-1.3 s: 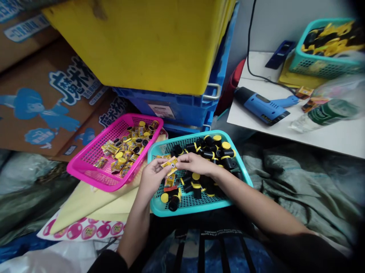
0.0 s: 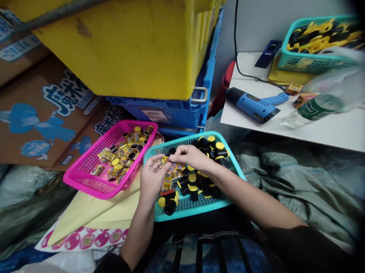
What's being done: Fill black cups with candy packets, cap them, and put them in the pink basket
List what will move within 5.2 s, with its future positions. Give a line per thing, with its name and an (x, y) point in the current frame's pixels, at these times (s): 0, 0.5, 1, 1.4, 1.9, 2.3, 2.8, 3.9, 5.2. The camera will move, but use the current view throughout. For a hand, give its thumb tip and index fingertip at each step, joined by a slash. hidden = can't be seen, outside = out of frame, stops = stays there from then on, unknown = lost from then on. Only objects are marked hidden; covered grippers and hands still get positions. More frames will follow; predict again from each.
yellow printed wrapper: (167, 161) (169, 160) (160, 158) (159, 163) (165, 165) (166, 163) (165, 165) (162, 170) (138, 167)
black cup with yellow cap: hidden hidden hidden (178, 154) (184, 157) (179, 158) (177, 157) (171, 168) (144, 165)
left hand: (171, 163)/(162, 155) (173, 162)/(164, 152) (161, 161)/(157, 158) (157, 164)/(156, 162) (165, 165)/(163, 159) (165, 162)/(163, 157) (161, 163)/(162, 160) (170, 171)/(168, 164) (147, 169)/(145, 163)
right hand: (169, 159)/(177, 160) (168, 155)/(171, 160) (176, 167)/(179, 164) (178, 158)/(177, 151) (181, 151)/(180, 154) (169, 158)/(176, 166) (182, 157)/(178, 149) (172, 176)/(173, 165) (173, 154)/(170, 159)

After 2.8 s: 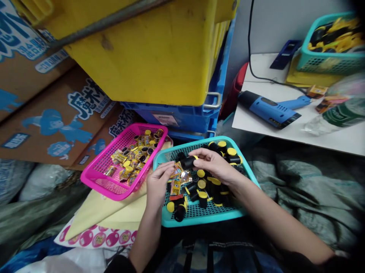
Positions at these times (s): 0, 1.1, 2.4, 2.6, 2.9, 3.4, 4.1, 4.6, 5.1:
yellow printed wrapper: (176, 170) (173, 175) (151, 171) hidden hidden hidden hidden hidden hidden
black cup with yellow cap: (189, 162) (182, 173) (156, 169) hidden hidden hidden hidden hidden hidden
left hand: (172, 167)/(173, 165) (181, 176)/(179, 169) (159, 174)/(157, 168) unknown
right hand: (194, 163)/(190, 155) (184, 182)/(184, 171) (184, 160)/(181, 164) (182, 171)/(184, 172) (183, 173)/(184, 174) (172, 178)/(173, 169) (187, 192)/(182, 188) (189, 164)/(186, 159) (186, 174)/(183, 167)

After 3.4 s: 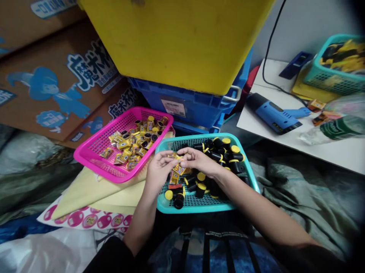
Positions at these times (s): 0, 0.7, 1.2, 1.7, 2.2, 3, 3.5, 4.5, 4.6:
yellow printed wrapper: (179, 158) (178, 159) (179, 161) (183, 164) (181, 163) (176, 162) hidden hidden hidden
black cup with yellow cap: hidden hidden (194, 155) (192, 160) (188, 161) (181, 160) hidden hidden hidden
left hand: (179, 160)/(173, 153) (177, 157)/(173, 153) (177, 159)/(176, 157) (186, 161)/(185, 156) (192, 166)/(188, 155) (191, 167)/(186, 156) (159, 150)/(156, 141) (183, 162)/(179, 155) (181, 161)/(177, 155)
right hand: (180, 166)/(179, 158) (188, 182)/(182, 179) (201, 153)/(197, 149) (195, 163)/(192, 157) (195, 157)/(183, 155) (189, 158)/(181, 157) (186, 164)/(185, 167) (195, 161)/(190, 168) (197, 160)/(193, 166)

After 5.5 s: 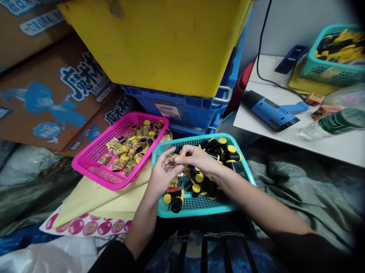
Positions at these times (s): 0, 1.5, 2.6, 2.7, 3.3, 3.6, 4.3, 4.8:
yellow printed wrapper: (177, 159) (173, 160) (171, 164) (170, 165) hidden hidden hidden hidden
black cup with yellow cap: hidden (182, 158) (176, 162) (176, 163) hidden hidden hidden hidden
left hand: (181, 165)/(173, 148) (167, 160)/(170, 154) (181, 166)/(178, 153) (179, 167)/(178, 154) (142, 152)/(127, 137) (156, 158)/(154, 148) (165, 161)/(166, 157) (173, 162)/(167, 153)
right hand: (175, 158)/(182, 159) (184, 158)/(184, 154) (184, 155)/(172, 158) (183, 159)/(172, 159) (176, 160)/(179, 161) (182, 164)/(181, 165) (181, 166)/(182, 167) (173, 162)/(168, 161)

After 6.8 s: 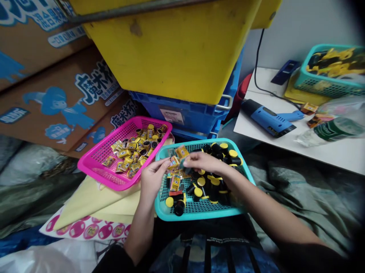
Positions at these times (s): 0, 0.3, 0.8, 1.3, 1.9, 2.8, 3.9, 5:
yellow printed wrapper: (173, 162) (175, 164) (176, 164) (174, 170) (176, 171) hidden hidden hidden
yellow printed wrapper: (182, 153) (187, 173) (187, 173) hidden hidden hidden hidden hidden
black cup with yellow cap: hidden (192, 154) (186, 161) (182, 166) (184, 168) hidden hidden hidden
left hand: (170, 161)/(169, 158) (170, 162)/(169, 159) (171, 162)/(172, 159) (182, 171)/(179, 163) (186, 174)/(182, 165) (148, 159)/(146, 153) (177, 163)/(171, 154) (172, 159)/(169, 157)
right hand: (184, 165)/(185, 165) (192, 158)/(188, 152) (189, 161)/(187, 155) (185, 168)/(182, 161) (188, 162)/(177, 162) (178, 168)/(182, 166) (186, 155)/(188, 160) (189, 167)/(185, 162)

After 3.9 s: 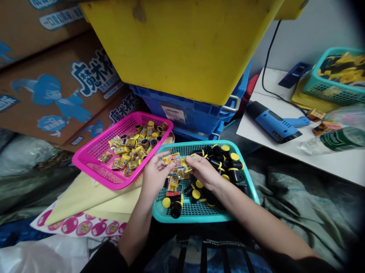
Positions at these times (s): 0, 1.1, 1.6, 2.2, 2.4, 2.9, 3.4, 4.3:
yellow printed wrapper: (173, 160) (173, 162) (174, 166) (179, 164) (175, 165) (179, 170) (156, 164) hidden
black cup with yellow cap: hidden hidden (189, 152) (187, 163) (184, 163) (184, 168) (161, 161) hidden
left hand: (176, 165)/(170, 154) (171, 160)/(168, 158) (172, 164)/(168, 165) (178, 165)/(175, 163) (181, 168)/(176, 159) (188, 172)/(183, 163) (152, 159)/(153, 155) (177, 165)/(171, 155)
right hand: (187, 157)/(188, 162) (188, 168)/(184, 163) (190, 159)/(188, 150) (188, 167)/(186, 159) (185, 172)/(185, 158) (188, 164)/(178, 162) (183, 161)/(182, 163) (177, 162)/(182, 167)

